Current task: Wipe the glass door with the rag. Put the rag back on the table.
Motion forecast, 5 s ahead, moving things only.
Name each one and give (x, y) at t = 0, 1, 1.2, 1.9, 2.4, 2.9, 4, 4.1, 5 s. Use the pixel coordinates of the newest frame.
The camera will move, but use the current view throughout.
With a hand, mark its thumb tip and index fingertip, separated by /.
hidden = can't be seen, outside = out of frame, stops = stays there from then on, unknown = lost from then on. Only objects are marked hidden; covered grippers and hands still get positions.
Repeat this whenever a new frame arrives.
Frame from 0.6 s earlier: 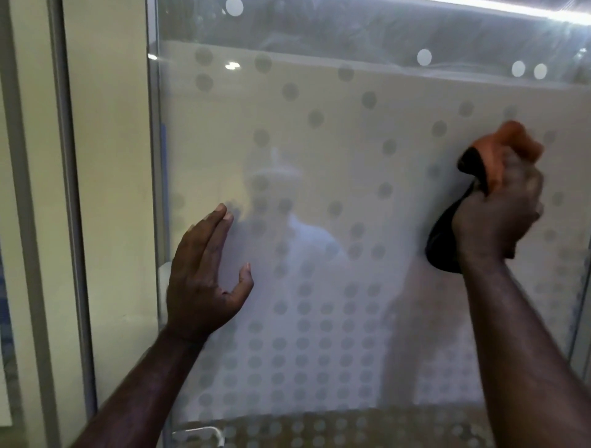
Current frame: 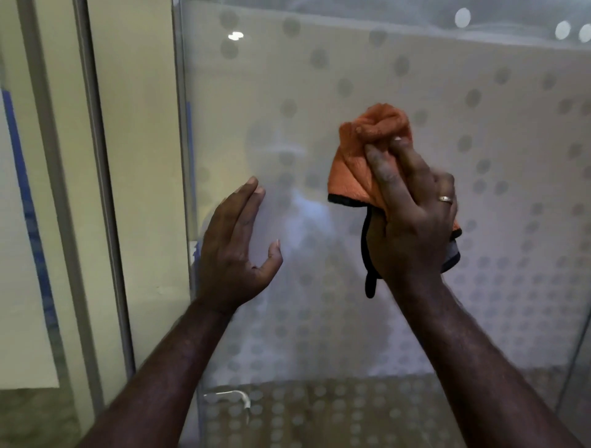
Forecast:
orange rag with black trim: (383, 176) outside outside hidden hidden hidden hidden hidden hidden
left hand: (271, 234)/(253, 189) outside outside unknown
right hand: (390, 200)/(374, 151) outside outside unknown

